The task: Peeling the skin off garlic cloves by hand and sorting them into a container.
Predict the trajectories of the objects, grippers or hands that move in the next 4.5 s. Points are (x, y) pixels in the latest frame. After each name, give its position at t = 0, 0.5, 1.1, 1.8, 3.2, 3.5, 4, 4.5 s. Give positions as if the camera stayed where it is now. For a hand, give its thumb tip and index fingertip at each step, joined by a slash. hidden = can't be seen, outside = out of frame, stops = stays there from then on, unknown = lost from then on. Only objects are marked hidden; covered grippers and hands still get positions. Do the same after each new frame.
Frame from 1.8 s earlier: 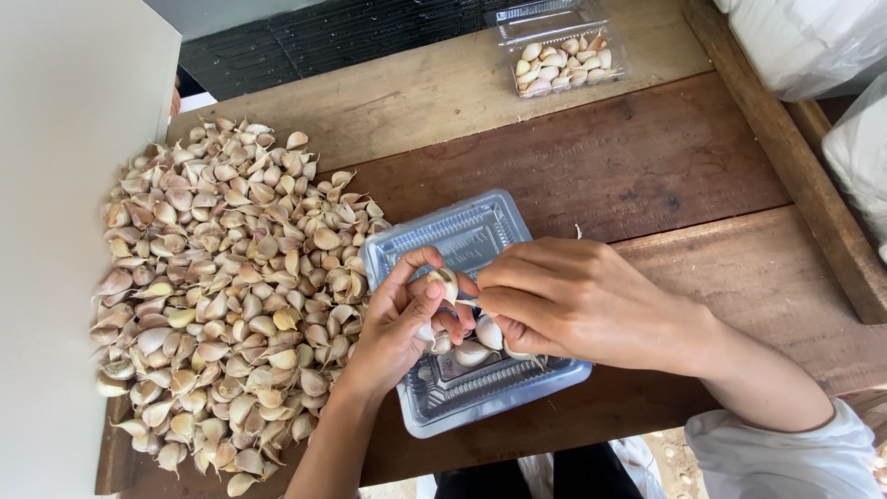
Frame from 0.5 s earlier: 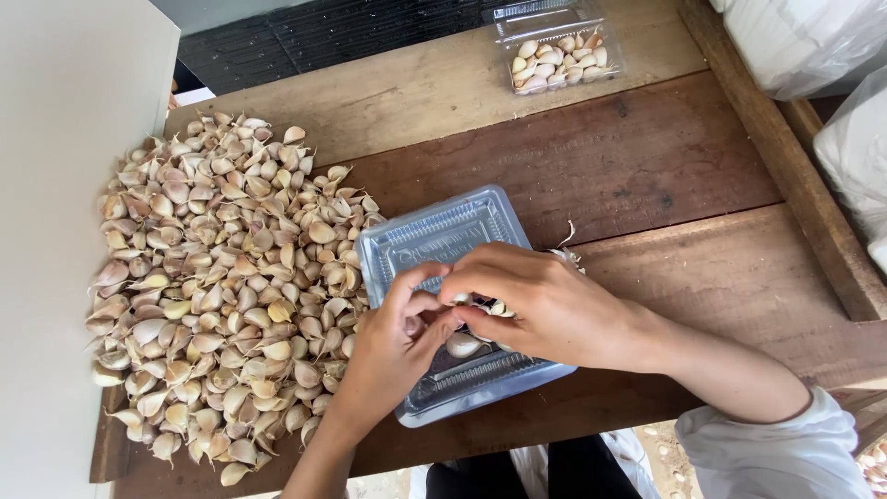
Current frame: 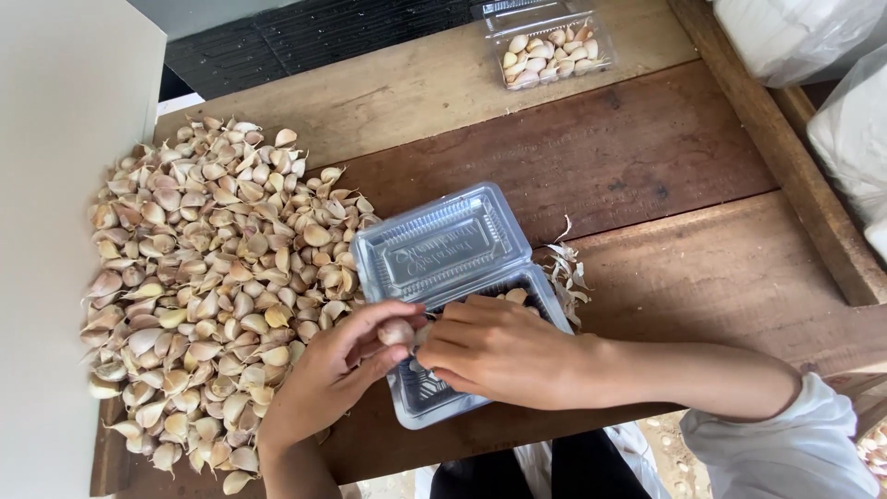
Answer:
pinkish garlic clove: (396, 331) hidden hidden (411, 349) stops
plump ivory garlic clove: hidden hidden hidden hidden hidden hidden (280, 274) (306, 298)
left hand: (404, 353)/(417, 314) (422, 355)/(416, 336) (407, 356)/(412, 342) (411, 350)/(418, 331) (267, 289)/(244, 250) (293, 283)/(272, 256) (293, 281)/(274, 264) (284, 308)/(293, 276)
right hand: (438, 368)/(437, 363) (444, 352)/(456, 338) (429, 352)/(432, 353) (451, 331)/(434, 315) (399, 329)/(399, 326) (332, 268)/(309, 267) (313, 266)/(281, 257) (331, 270)/(304, 266)

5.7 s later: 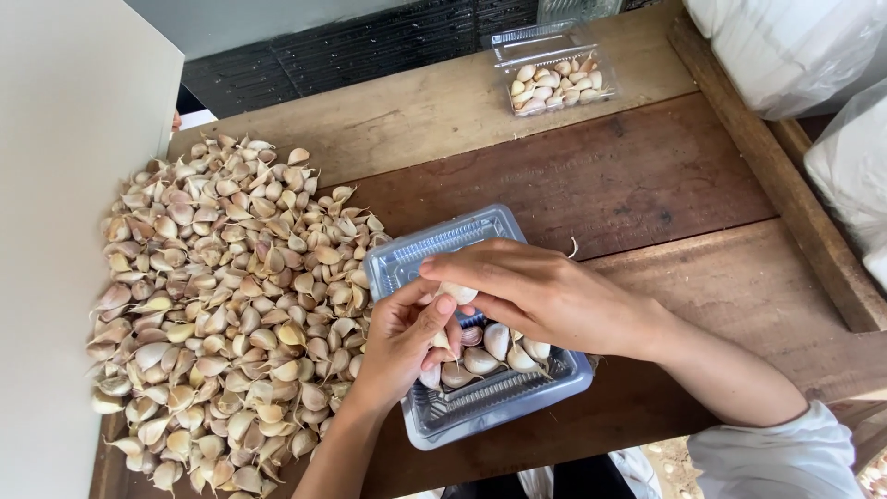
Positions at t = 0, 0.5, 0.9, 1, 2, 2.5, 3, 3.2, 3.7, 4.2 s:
slender white garlic clove: (439, 338) (435, 338) (434, 340) (435, 339) (419, 319) (424, 341) (429, 347) (428, 346) (428, 347) (425, 329)
left hand: (449, 300)/(463, 287) (450, 304)/(445, 276) (452, 305)/(435, 294) (453, 305)/(434, 297) (457, 307)/(437, 301) (433, 294)/(450, 263) (447, 306)/(444, 288) (451, 307)/(444, 292) (453, 309)/(447, 297) (465, 323)/(457, 304)
right hand: (466, 301)/(420, 270) (468, 294)/(441, 274) (468, 292)/(448, 279) (469, 291)/(453, 280) (472, 292)/(459, 292) (572, 256)/(582, 259) (479, 298)/(472, 279) (476, 295)/(472, 279) (476, 294)/(471, 281) (496, 283)/(500, 298)

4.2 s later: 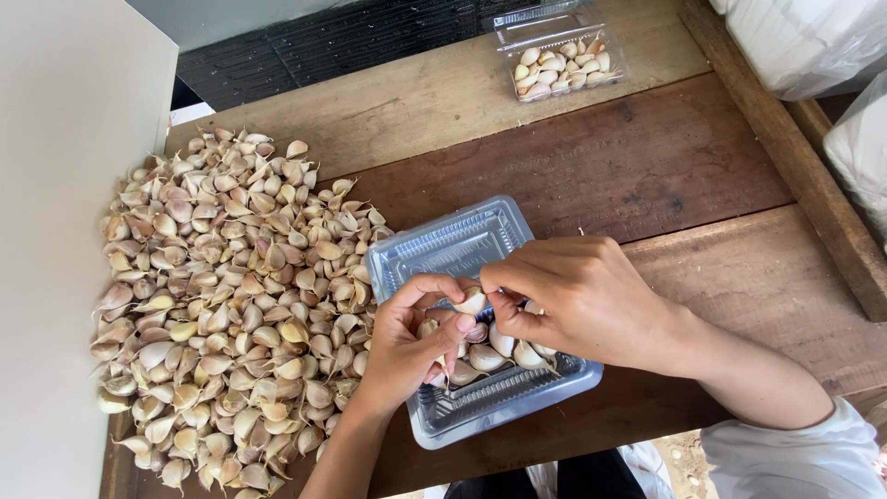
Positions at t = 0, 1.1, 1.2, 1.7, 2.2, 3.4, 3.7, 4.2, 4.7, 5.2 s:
plump ivory garlic clove: (470, 299) (459, 291) (452, 288) (447, 286) (443, 283) (440, 294) (443, 298) (457, 285) (471, 298) (462, 294)
slender white garlic clove: (428, 330) (422, 351) (419, 349) (419, 345) (416, 341) (409, 319) (411, 320) (423, 324) (432, 334) (430, 343)
left hand: (470, 323)/(462, 303) (443, 303)/(434, 308) (442, 294)/(429, 298) (437, 297)/(418, 279) (432, 294)/(418, 271) (444, 303)/(425, 296) (448, 304)/(431, 295) (474, 318)/(468, 260) (482, 324)/(483, 283) (467, 318)/(475, 267)
right hand: (501, 282)/(506, 298) (492, 318)/(477, 289) (474, 324)/(465, 302) (468, 302)/(467, 310) (499, 293)/(489, 298) (473, 301)/(472, 296) (475, 304)/(476, 308) (479, 299)/(483, 301) (490, 288)/(499, 290) (591, 230)/(616, 240)

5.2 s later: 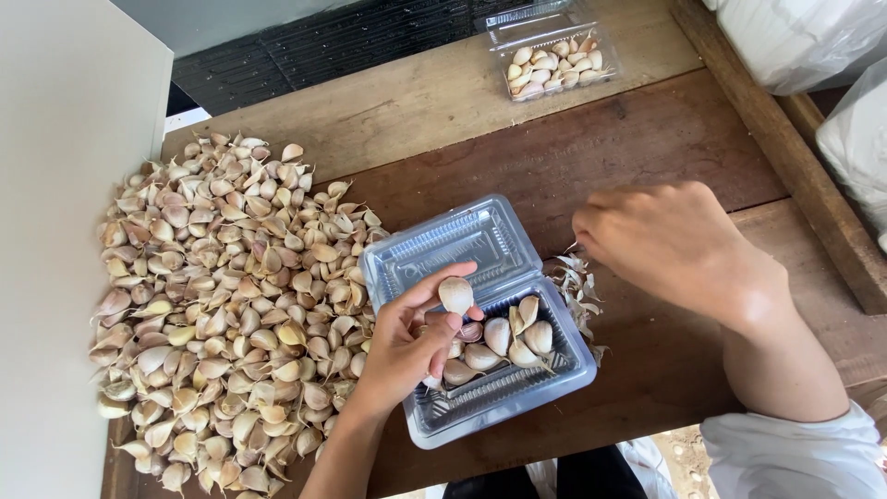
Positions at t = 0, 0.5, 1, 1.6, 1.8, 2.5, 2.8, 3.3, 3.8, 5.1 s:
plump ivory garlic clove: (456, 294) (447, 293) (446, 302) (456, 294) (460, 291) (457, 289) (453, 289) (435, 287) (415, 274) (430, 295)
slender white garlic clove: (424, 344) (422, 354) (419, 353) (423, 363) (422, 361) (420, 356) (419, 354) (414, 342) (412, 332) (456, 294)
left hand: (461, 318)/(469, 267) (444, 307)/(465, 268) (438, 306)/(471, 280) (455, 308)/(464, 259) (458, 305)/(472, 262) (455, 311)/(458, 284) (440, 304)/(458, 275) (419, 286)/(447, 269) (406, 280)/(420, 257) (463, 315)/(459, 275)
right hand: (584, 228)/(608, 237) (482, 294)/(458, 287) (462, 313)/(461, 303) (577, 231)/(582, 230) (544, 232)/(539, 220) (481, 301)/(478, 286) (477, 305)/(447, 270) (538, 259)/(506, 263) (466, 343)/(444, 317) (478, 278)/(443, 276)

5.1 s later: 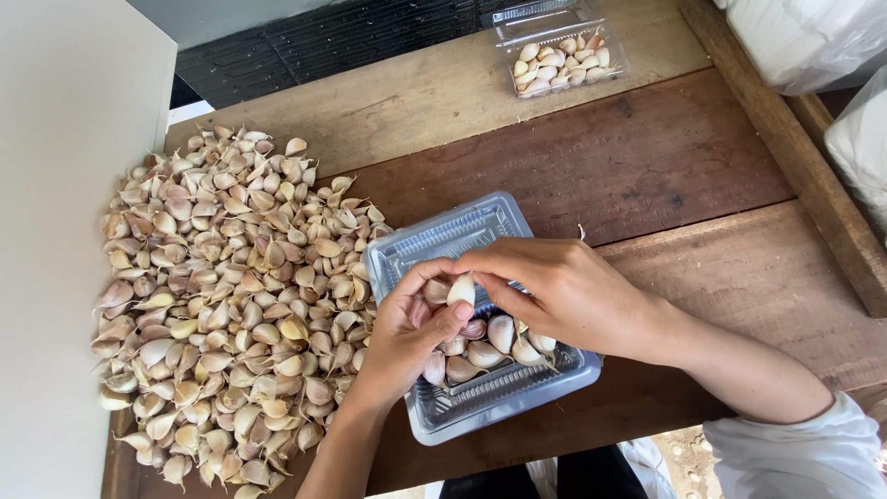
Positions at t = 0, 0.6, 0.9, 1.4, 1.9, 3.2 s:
plump ivory garlic clove: (435, 291) (430, 292) (426, 293) (425, 294) (421, 295) (437, 314)
left hand: (468, 312)/(464, 271) (457, 297)/(462, 267) (457, 302)/(456, 275) (469, 311)/(460, 285) (456, 306)/(457, 284) (471, 329)/(482, 287)
right hand: (485, 274)/(450, 272) (481, 286)/(480, 294) (476, 293)/(476, 294) (482, 282)/(484, 305) (541, 264)/(539, 278) (469, 300)/(471, 295)

